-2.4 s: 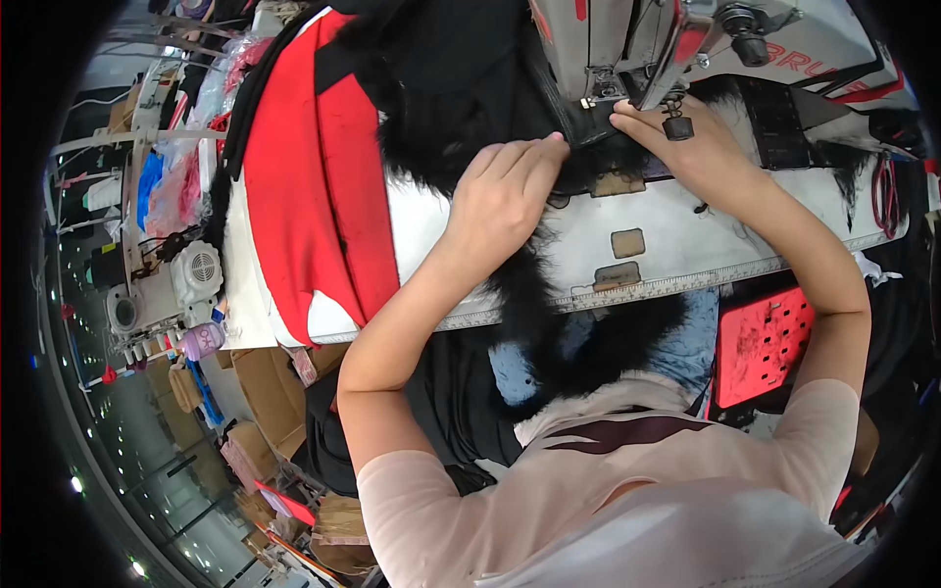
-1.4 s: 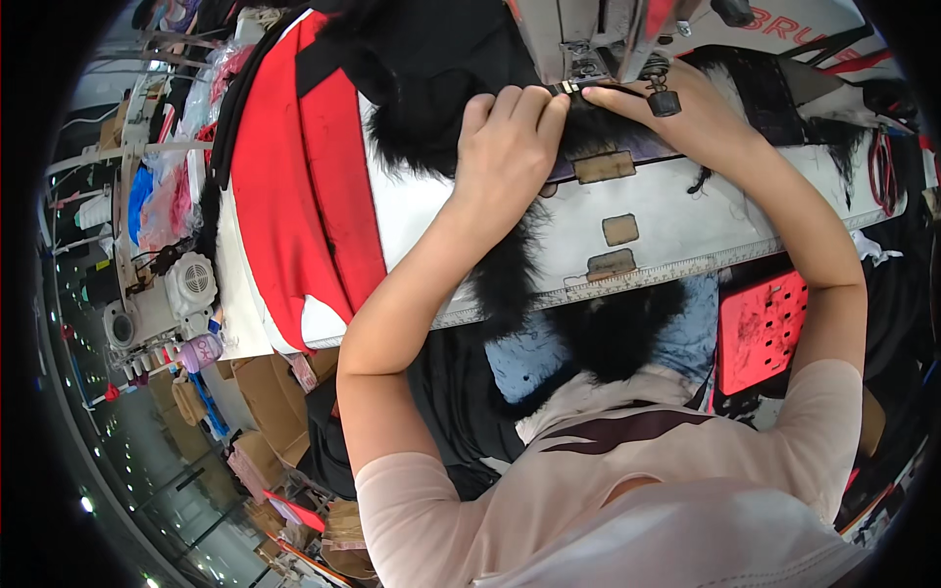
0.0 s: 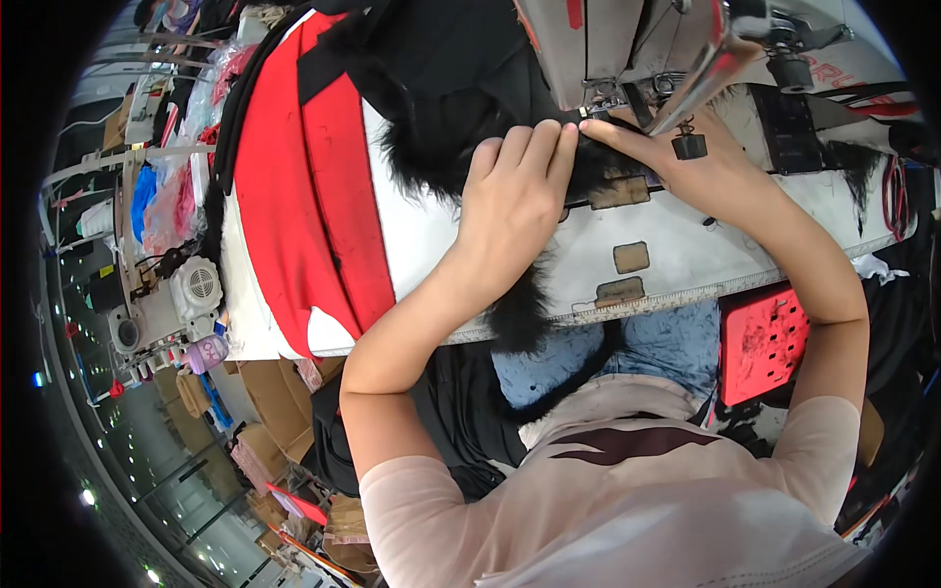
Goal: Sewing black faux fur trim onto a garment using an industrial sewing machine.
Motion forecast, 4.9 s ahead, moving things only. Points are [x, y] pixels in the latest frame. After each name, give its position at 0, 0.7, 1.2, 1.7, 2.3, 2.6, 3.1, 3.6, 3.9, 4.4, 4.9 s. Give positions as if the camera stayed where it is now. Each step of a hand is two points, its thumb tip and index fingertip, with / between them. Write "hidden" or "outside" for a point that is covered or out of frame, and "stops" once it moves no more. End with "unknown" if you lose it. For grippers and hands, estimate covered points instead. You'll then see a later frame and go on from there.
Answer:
black faux fur trim strip: [519, 309] [513, 316] [515, 291] stops
left hand: [551, 184]/[566, 132] [561, 165]/[559, 154] [563, 157]/[577, 130] [556, 140]/[574, 122] [565, 154]/[576, 127] [562, 147]/[576, 123] [559, 140]/[571, 125] [562, 148]/[577, 122] [561, 149]/[575, 126] [566, 143]/[576, 123] [556, 135]/[565, 122]
right hand: [648, 144]/[588, 126] [610, 143]/[594, 112] [603, 136]/[588, 107] [611, 136]/[589, 109] [666, 161]/[618, 129] [634, 147]/[610, 117] [617, 141]/[600, 117] [620, 132]/[635, 114] [631, 135]/[622, 111] [630, 128]/[628, 109] [630, 128]/[617, 107]

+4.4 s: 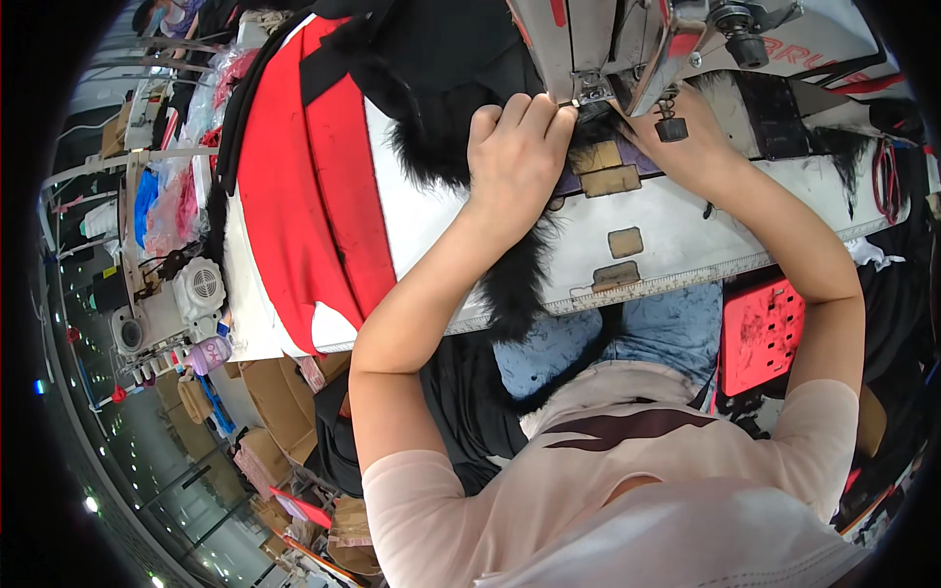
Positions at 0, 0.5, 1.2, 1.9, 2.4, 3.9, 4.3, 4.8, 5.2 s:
black fabric garment: [441, 62] [441, 60] [444, 60] [442, 49] [429, 42] [446, 69] [445, 66] [448, 68] [459, 75]
left hand: [558, 135]/[567, 117] [548, 128]/[557, 115] [557, 152]/[567, 116] [560, 141]/[563, 119] [546, 120]/[554, 102] [567, 141]/[579, 121] [567, 135]/[579, 117] [550, 132]/[560, 119] [517, 188]/[527, 152]
right hand: [620, 119]/[617, 102] [619, 120]/[606, 100] [617, 123]/[601, 108] [606, 109]/[603, 94] [611, 106]/[610, 93] [645, 131]/[604, 111] [619, 127]/[599, 111] [641, 118]/[601, 101] [644, 137]/[602, 115]

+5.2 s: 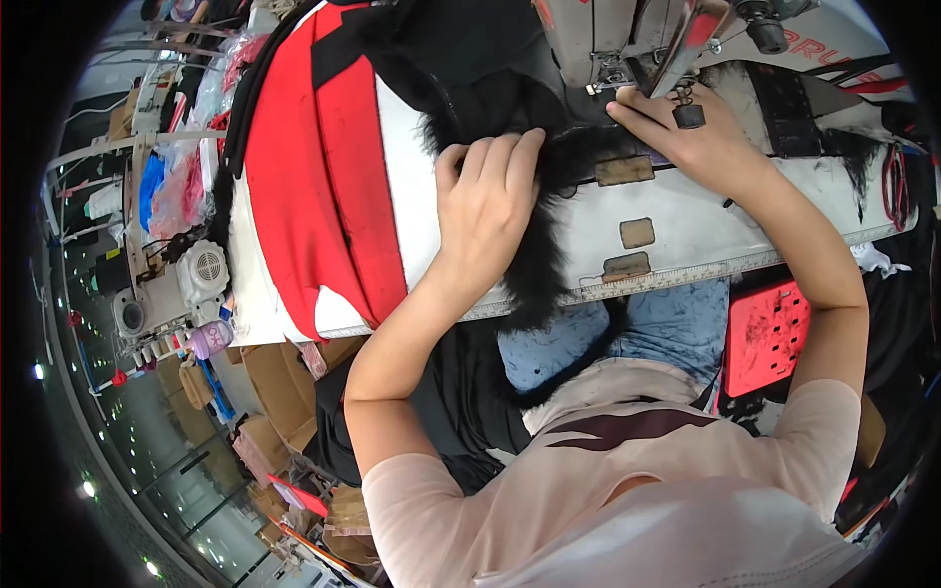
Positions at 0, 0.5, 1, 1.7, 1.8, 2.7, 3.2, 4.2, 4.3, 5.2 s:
black faux fur trim strip: [535, 257] [501, 265] [548, 268] [542, 270] [541, 278] [548, 281] [538, 277] stops
left hand: [528, 176]/[540, 140] [520, 172]/[527, 158] [560, 167]/[560, 127] [552, 143]/[561, 113] [559, 148]/[563, 124] [553, 170]/[572, 126] [559, 148]/[580, 109] [557, 144]/[567, 113] [557, 148]/[563, 122] [563, 145]/[574, 112]
right hand: [656, 129]/[615, 106] [661, 130]/[618, 97] [652, 125]/[635, 101] [647, 127]/[619, 96] [648, 128]/[619, 98] [657, 122]/[617, 93] [644, 95]/[643, 82] [654, 100]/[649, 93] [657, 103]/[655, 98] [664, 105]/[653, 81]

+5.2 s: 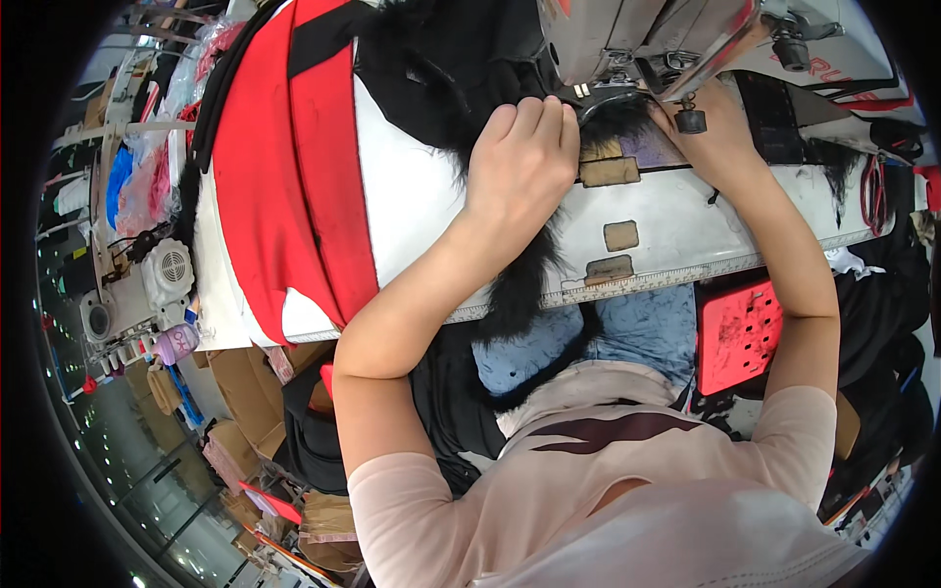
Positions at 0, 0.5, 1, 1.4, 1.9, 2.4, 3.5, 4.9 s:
black fabric garment: [453, 65] [455, 62] [451, 62] [446, 64] [448, 59] [449, 57] [445, 51] [435, 55]
black faux fur trim strip: [520, 279] [525, 277] [520, 277] [518, 276] [520, 278] [512, 281] [535, 281] [525, 253]
left hand: [549, 144]/[562, 111] [558, 136]/[568, 108] [556, 130]/[564, 107] [556, 130]/[569, 99] [554, 138]/[566, 106] [530, 140]/[536, 121] [511, 157]/[529, 141] [516, 107]/[506, 95]
right hand: [653, 108]/[643, 84] [657, 107]/[647, 81] [636, 99]/[621, 85] [637, 97]/[637, 90] [648, 102]/[643, 88] [622, 102]/[609, 87] [558, 247]/[550, 231] [596, 188]/[559, 155]

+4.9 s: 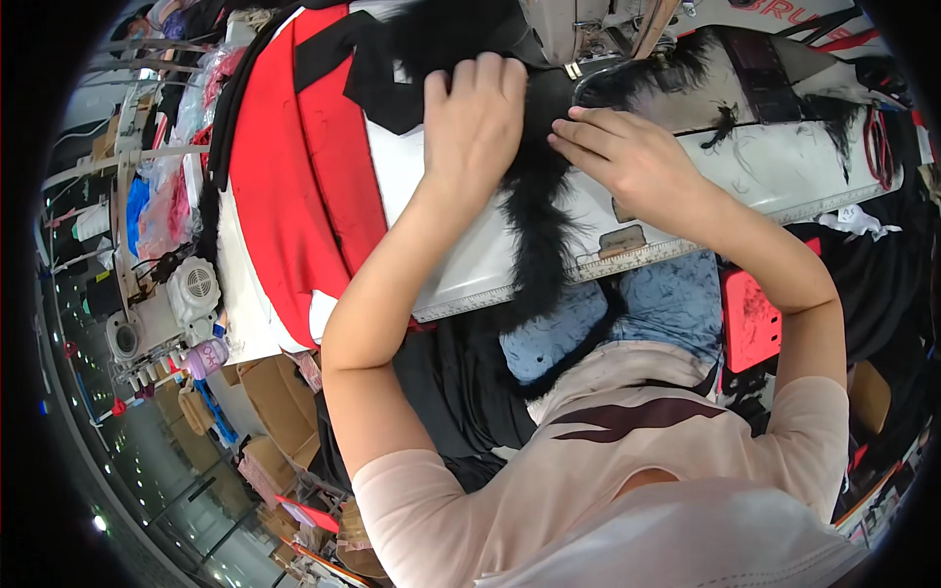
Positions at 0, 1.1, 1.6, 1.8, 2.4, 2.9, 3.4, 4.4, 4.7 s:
black fabric garment: [429, 56] [444, 44] [452, 68] [447, 66] [447, 67] [452, 72] [460, 66] [450, 70] [441, 69]
black faux fur trim strip: [538, 235] [534, 226] [534, 255] [530, 269] [535, 271] [538, 290] [544, 293] [542, 284] [525, 293]
left hand: [514, 97]/[503, 85] [449, 78]/[454, 83] [544, 148]/[549, 116] [551, 153]/[549, 119] [553, 152]/[551, 127] [557, 150]/[551, 129] [565, 145]/[561, 126] [558, 151]/[558, 126] [554, 140]/[556, 109]
right hand: [600, 165]/[560, 137] [598, 163]/[559, 130] [600, 175]/[562, 142] [606, 184]/[572, 154] [583, 137]/[551, 111] [582, 133]/[565, 115] [615, 125]/[592, 105] [619, 79]/[616, 69] [632, 80]/[627, 67]

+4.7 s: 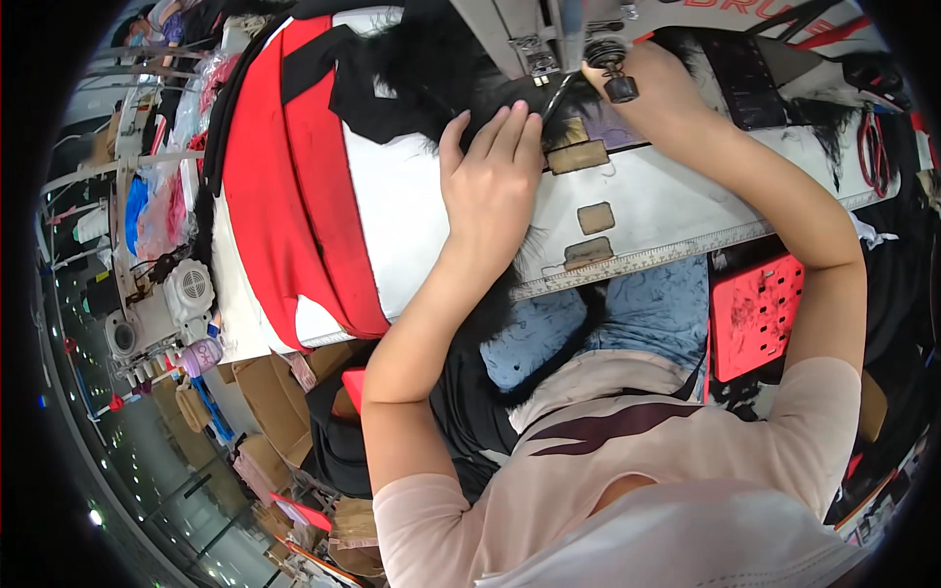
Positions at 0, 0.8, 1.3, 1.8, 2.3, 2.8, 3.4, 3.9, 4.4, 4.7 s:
black fabric garment: [418, 82] [421, 65] [422, 63] [423, 68] [407, 70] [396, 67] [424, 67] stops
black faux fur trim strip: [497, 301] [492, 256] [492, 257] [489, 256] [489, 261] [489, 260] [494, 264] [492, 262] [473, 262] [471, 259]
left hand: [528, 150]/[529, 119] [534, 132]/[542, 108] [526, 137]/[539, 107] [525, 133]/[539, 107] [510, 133]/[537, 96] [518, 131]/[528, 96] [526, 132]/[536, 105] [524, 128]/[534, 103] [483, 127]/[500, 101] [479, 145]/[490, 116]
right hand: [609, 88]/[604, 76] [611, 101]/[575, 80] [606, 97]/[569, 81] [613, 94]/[570, 81] [594, 113]/[587, 90] [595, 111]/[596, 103] [625, 102]/[570, 79] [622, 101]/[570, 77] [597, 90]/[567, 74] [596, 92]/[571, 75]

